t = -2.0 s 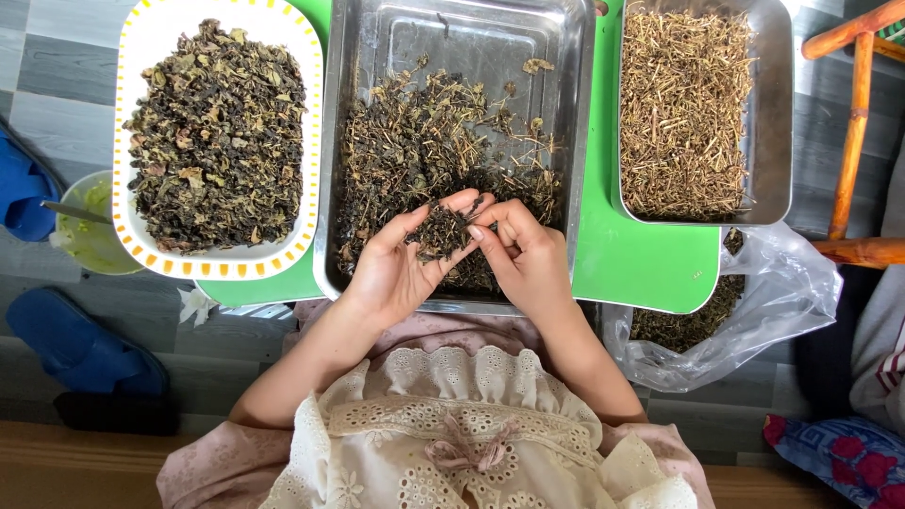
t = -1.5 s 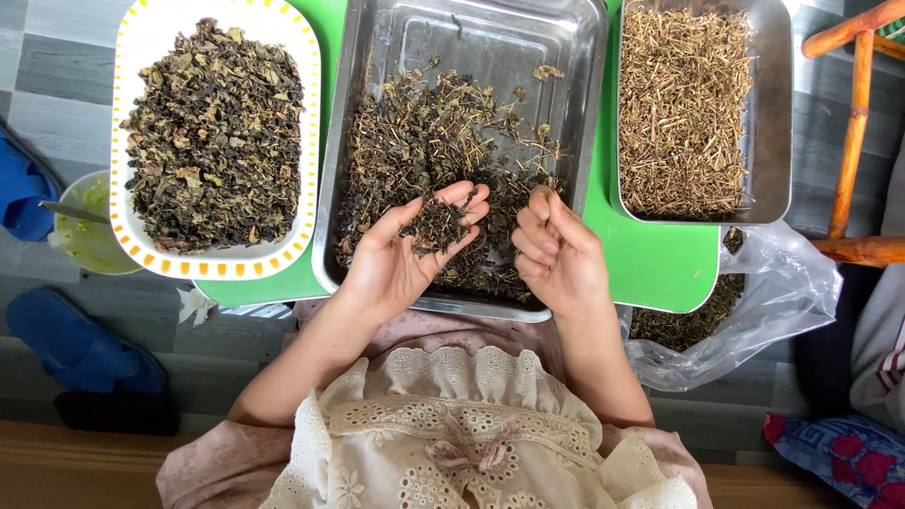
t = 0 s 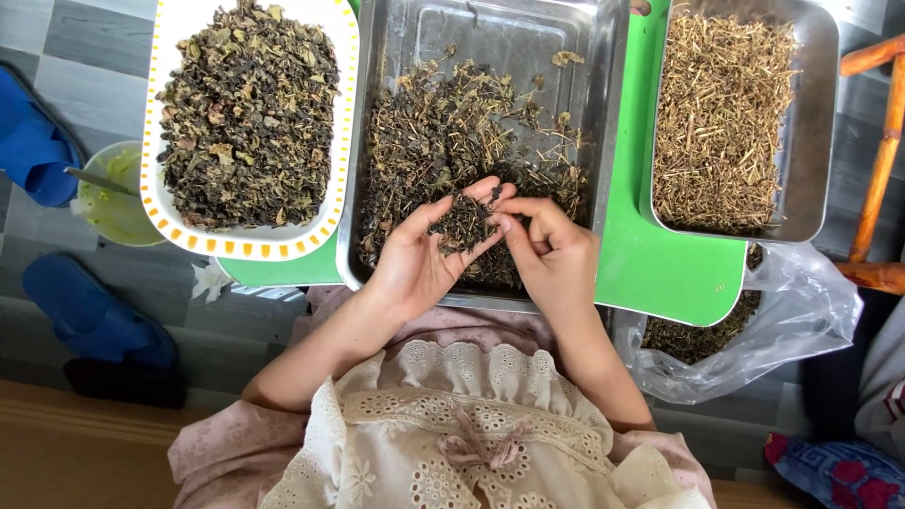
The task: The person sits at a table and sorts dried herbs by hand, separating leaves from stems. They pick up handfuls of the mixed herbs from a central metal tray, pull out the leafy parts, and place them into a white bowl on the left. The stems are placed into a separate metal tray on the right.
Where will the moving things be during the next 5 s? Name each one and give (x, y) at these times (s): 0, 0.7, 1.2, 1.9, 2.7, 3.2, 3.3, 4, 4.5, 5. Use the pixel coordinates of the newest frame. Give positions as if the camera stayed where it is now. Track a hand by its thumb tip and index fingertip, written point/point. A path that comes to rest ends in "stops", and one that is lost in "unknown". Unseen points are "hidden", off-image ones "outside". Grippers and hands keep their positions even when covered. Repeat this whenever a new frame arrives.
right hand: (505, 219)/(501, 210) (485, 218)/(483, 225) (491, 227)/(490, 227) (505, 211)/(505, 211) (512, 206)/(512, 206) (532, 202)/(528, 207) (531, 201)/(528, 208) (515, 221)/(511, 231) (588, 202)/(588, 231) (564, 198)/(563, 234)

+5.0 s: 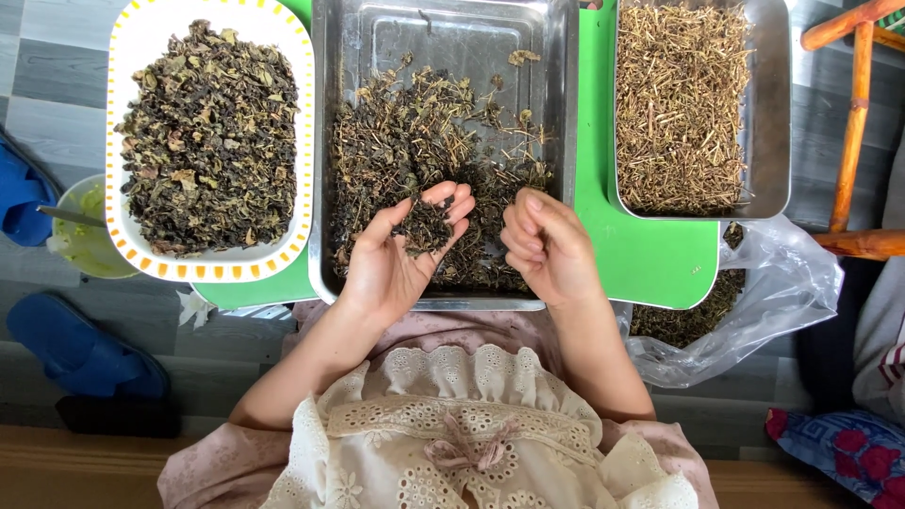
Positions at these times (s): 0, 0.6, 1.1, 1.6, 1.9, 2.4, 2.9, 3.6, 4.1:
right hand: (529, 195)/(532, 230) (460, 232)/(455, 222) (454, 214)/(442, 194) (461, 222)/(462, 215) (497, 206)/(504, 203) (510, 207)/(500, 210) (442, 247)/(432, 224) (452, 234)/(443, 222) (455, 231)/(445, 225)

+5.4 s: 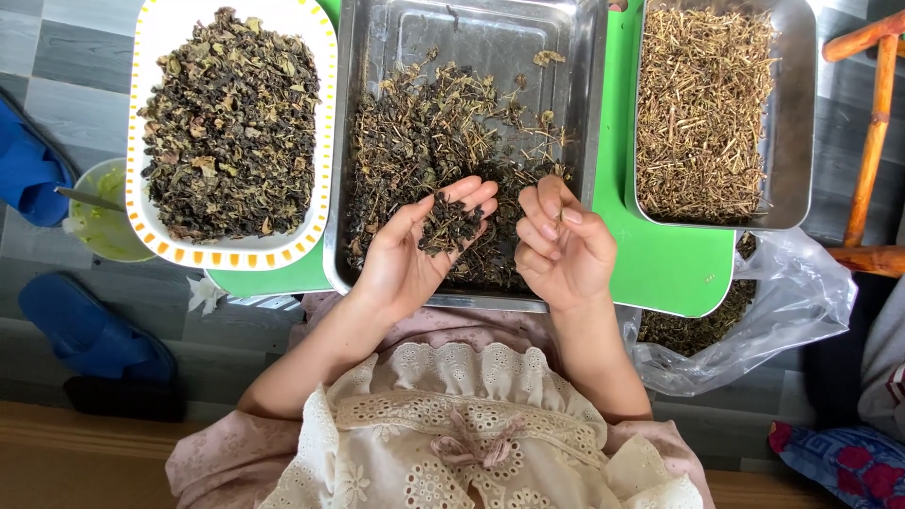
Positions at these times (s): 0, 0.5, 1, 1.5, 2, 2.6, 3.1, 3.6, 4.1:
right hand: (565, 215)/(558, 214) (546, 224)/(543, 209) (448, 256)/(444, 221) (454, 246)/(446, 240) (490, 247)/(486, 252) (484, 256)/(494, 271) (461, 253)/(460, 236) (451, 250)/(438, 241) (449, 249)/(438, 243)

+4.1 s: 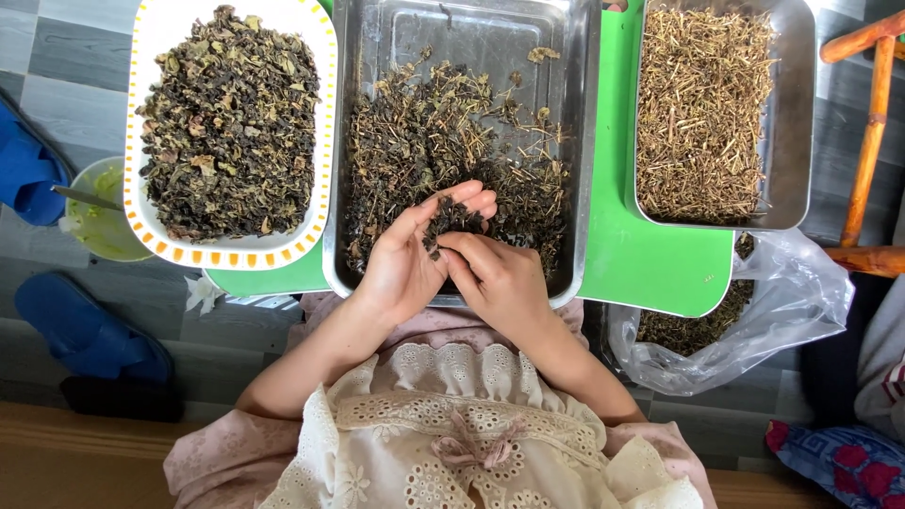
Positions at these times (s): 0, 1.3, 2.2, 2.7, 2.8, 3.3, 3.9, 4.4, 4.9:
right hand: (447, 248)/(436, 242) (477, 242)/(472, 250) (524, 222)/(510, 244) (523, 220)/(517, 229) (522, 222)/(517, 230) (516, 216)/(509, 220) (557, 216)/(534, 233) (467, 249)/(462, 228) (460, 247)/(457, 231)

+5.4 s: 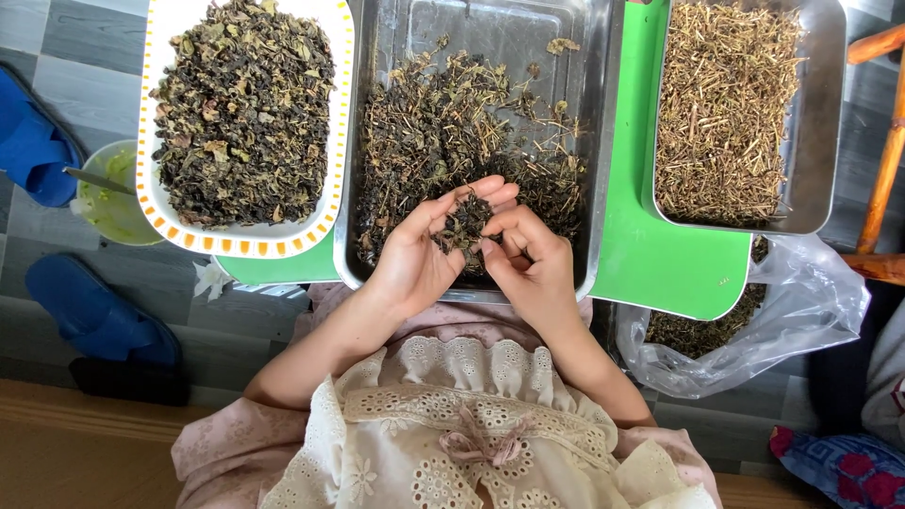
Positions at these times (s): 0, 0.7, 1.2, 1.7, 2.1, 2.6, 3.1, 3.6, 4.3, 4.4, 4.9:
right hand: (485, 243)/(484, 235) (494, 235)/(481, 225) (490, 242)/(483, 226) (477, 254)/(475, 230) (479, 247)/(474, 234) (500, 233)/(496, 230) (580, 225)/(572, 237) (485, 245)/(485, 229) (481, 247)/(475, 236) (484, 242)/(478, 235) (493, 240)/(487, 237)

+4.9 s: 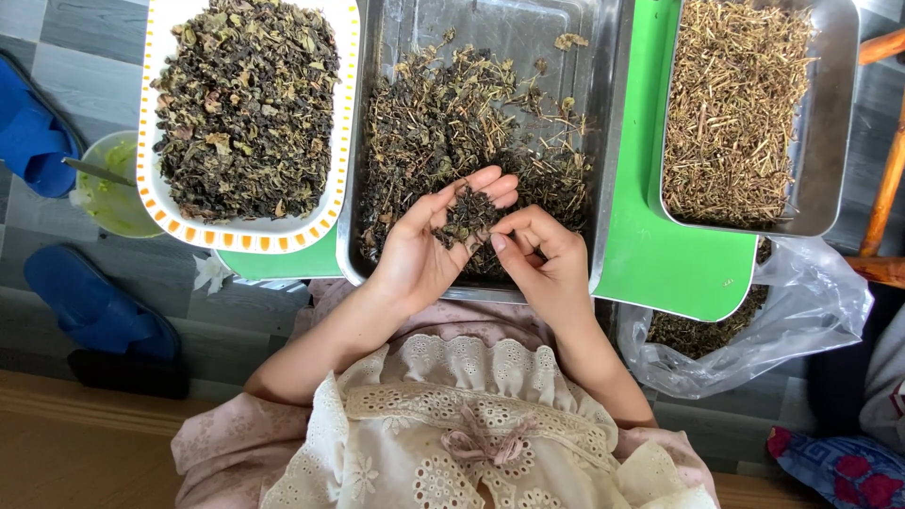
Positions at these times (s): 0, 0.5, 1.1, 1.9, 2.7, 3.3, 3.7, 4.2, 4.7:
right hand: (497, 238)/(491, 234) (493, 239)/(490, 232) (479, 245)/(472, 233) (589, 243)/(578, 242) (484, 249)/(483, 232) (492, 239)/(491, 210) (495, 239)/(498, 201) (497, 234)/(496, 222) (502, 231)/(500, 222)

